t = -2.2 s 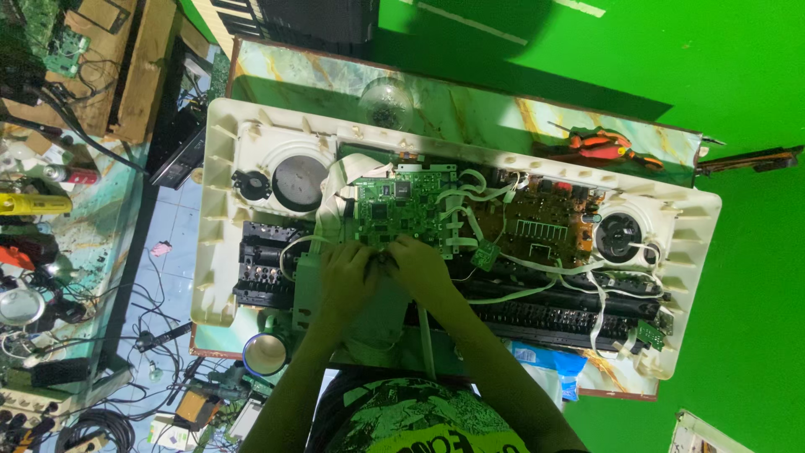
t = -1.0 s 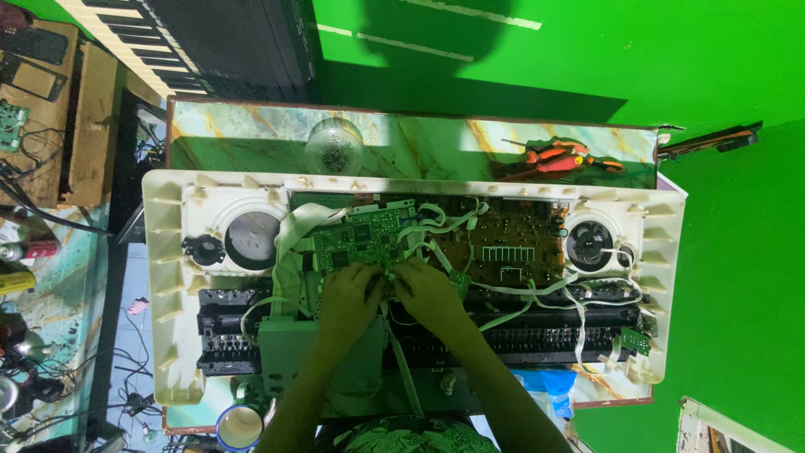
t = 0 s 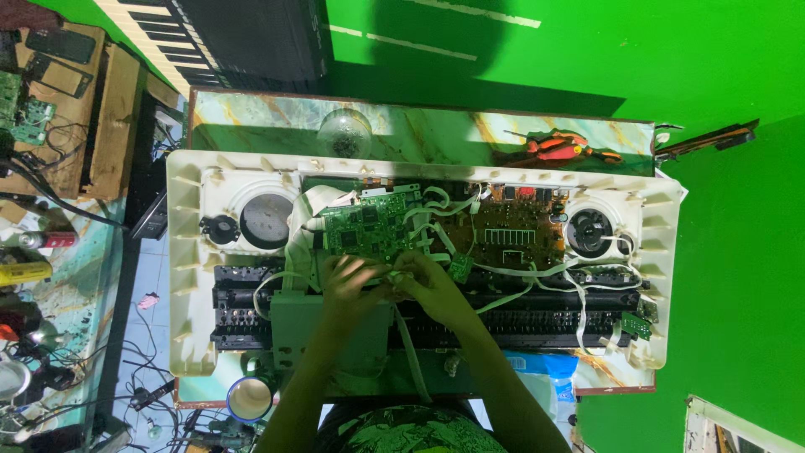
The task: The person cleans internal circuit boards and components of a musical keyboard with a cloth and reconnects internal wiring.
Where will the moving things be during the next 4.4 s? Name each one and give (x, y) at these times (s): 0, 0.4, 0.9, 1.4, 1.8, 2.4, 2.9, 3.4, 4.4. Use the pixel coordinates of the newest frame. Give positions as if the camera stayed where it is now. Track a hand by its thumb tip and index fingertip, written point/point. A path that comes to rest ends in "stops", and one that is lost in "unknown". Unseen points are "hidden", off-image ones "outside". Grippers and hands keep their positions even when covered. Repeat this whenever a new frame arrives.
green main circuit board: (372, 226) (374, 229) (379, 234) (370, 243) stops
small crumpled white tissue wad: (398, 276) (394, 282) (385, 294) (364, 288) (369, 285) (353, 279) (352, 281) (351, 287) (339, 281)
left hand: (391, 286)/(386, 268) (386, 305)/(376, 279) (377, 304)/(374, 281) (334, 300)/(326, 285) (329, 301)/(328, 290) (328, 299)/(324, 288) (319, 297)/(318, 287) (318, 298)/(313, 289) (323, 293)/(301, 272)
right hand: (396, 278)/(395, 272) (394, 288)/(393, 275) (386, 303)/(383, 284) (363, 296)/(366, 284) (368, 291)/(369, 281) (352, 279)/(348, 272) (354, 289)/(353, 278) (355, 298)/(350, 282) (341, 292)/(333, 269)

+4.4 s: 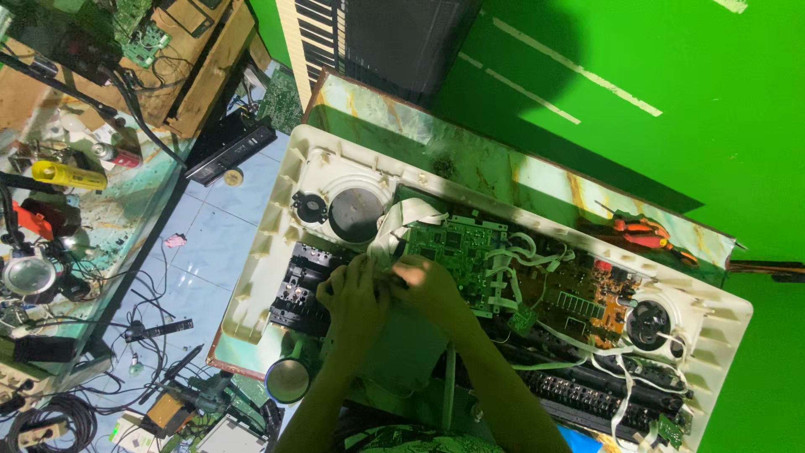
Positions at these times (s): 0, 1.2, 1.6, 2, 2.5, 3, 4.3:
small crumpled white tissue wad: (395, 279) (402, 272) (432, 318) (455, 424) (458, 441) hidden hidden
left hand: (383, 286)/(370, 258) (387, 276)/(376, 251) (406, 327)/(404, 307) (430, 432)/(430, 417) outside/(449, 446) outside/(456, 431) outside
right hand: (393, 290)/(393, 266) (393, 279)/(394, 268) (434, 330)/(438, 310) (461, 437)/(465, 424) (464, 450)/(467, 433) outside/(462, 423) outside

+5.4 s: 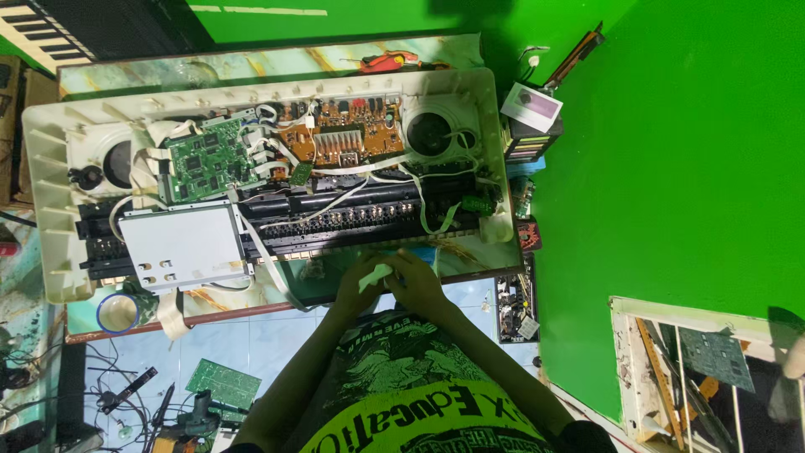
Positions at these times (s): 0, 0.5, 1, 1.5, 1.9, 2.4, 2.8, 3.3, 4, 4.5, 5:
white tissue sheet: (375, 276) (375, 284) (382, 278) (377, 264) (376, 264) (368, 262) (371, 274) (318, 298) (247, 356) (212, 346) (165, 297)
blue tissue pack: (409, 260) (406, 257) (404, 258) (386, 284) (404, 257) stops
left hand: (387, 277)/(391, 263) (388, 286)/(387, 262) (381, 281)/(377, 260) (363, 274)/(369, 268) (376, 280)/(368, 265) (367, 275)/(360, 269) (365, 297)/(352, 283) (302, 323)/(298, 318) (206, 412)/(202, 407) (155, 405)/(149, 399) (115, 335)/(92, 328)
right hand: (388, 280)/(382, 263) (382, 286)/(382, 271) (406, 277)/(402, 266) (418, 277)/(407, 264) (395, 276)/(395, 244) (378, 289)/(366, 269) (370, 295)/(354, 271) (303, 344)/(288, 324) (205, 396)/(191, 386) (157, 386)/(146, 377) (109, 320)/(86, 307)

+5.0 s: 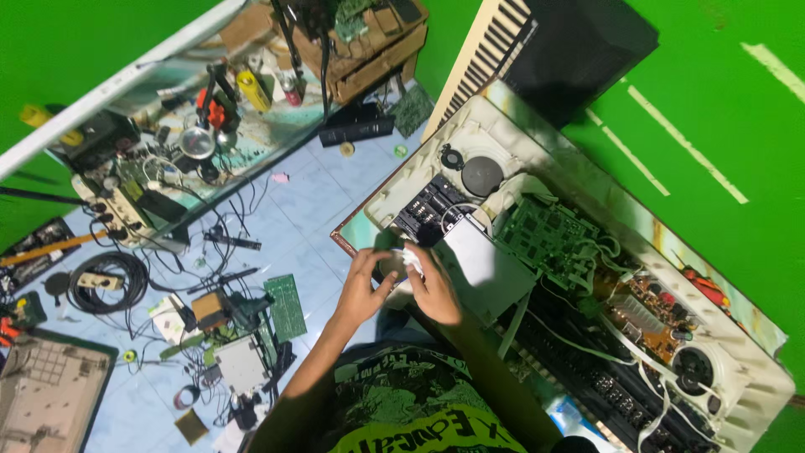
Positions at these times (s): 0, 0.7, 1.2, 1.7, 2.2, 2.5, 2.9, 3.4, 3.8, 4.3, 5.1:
white tissue sheet: (410, 260) (406, 241) (402, 248) (400, 256) (396, 249) (393, 253) (394, 253) (406, 247) (413, 246) (417, 243) (421, 245)
left hand: (395, 274)/(388, 254) (400, 277)/(388, 229) (393, 272)/(391, 239) (393, 262)/(391, 250) (384, 248)/(384, 238) (384, 249)/(386, 238) (385, 250)/(387, 240) (387, 245)/(388, 234) (401, 247)/(403, 232) (408, 248)/(413, 240) (408, 248)/(413, 237)
right hand: (410, 266)/(407, 244) (405, 246)/(405, 239) (400, 247)/(408, 240) (400, 266)/(399, 248) (398, 254)/(397, 245) (400, 259)/(399, 248) (401, 262)/(399, 253) (409, 253)/(411, 242) (416, 250)/(418, 239) (413, 255)/(417, 242) (416, 249)/(422, 243)

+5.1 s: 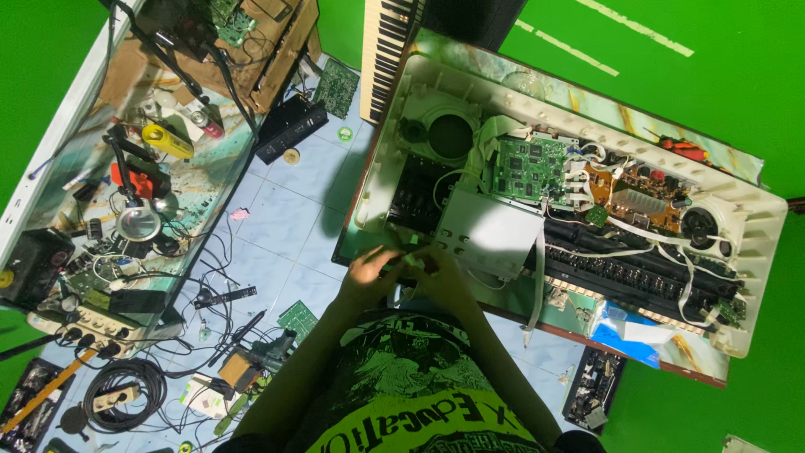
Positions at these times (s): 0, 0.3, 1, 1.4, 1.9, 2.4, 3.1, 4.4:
white tissue sheet: (413, 262) (411, 264) (410, 259) (419, 248) (483, 261) (617, 373) (734, 412) (751, 229)
left hand: (401, 269)/(401, 255) (401, 271)/(402, 262) (398, 261)/(396, 246) (396, 263)/(396, 239) (442, 274)/(449, 250) (587, 372)/(607, 354) (699, 394)/(730, 379) (701, 226)/(702, 209)
right hand: (410, 269)/(412, 259) (404, 277)/(411, 267) (408, 267)/(410, 256) (413, 254)/(420, 243) (481, 268)/(490, 254) (609, 377)/(627, 369) (722, 411)/(745, 403) (747, 235)/(749, 223)

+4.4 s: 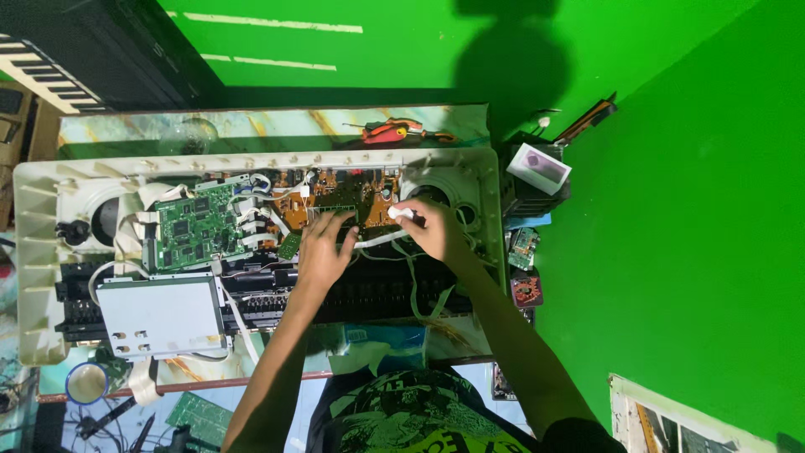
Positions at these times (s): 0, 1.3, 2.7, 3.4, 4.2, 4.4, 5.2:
white tissue sheet: (400, 213) (361, 211) (366, 208) (360, 207) (354, 213) (362, 215) (357, 220)
left hand: (355, 230)/(350, 213) (342, 217)/(339, 203) (330, 216)/(328, 202) stops
right hand: (399, 220)/(397, 207) (358, 214)/(355, 204) (358, 208)/(359, 203) (355, 208)/(354, 202) (354, 218)/(350, 213) (360, 221)/(357, 213) (354, 219)/(356, 211)

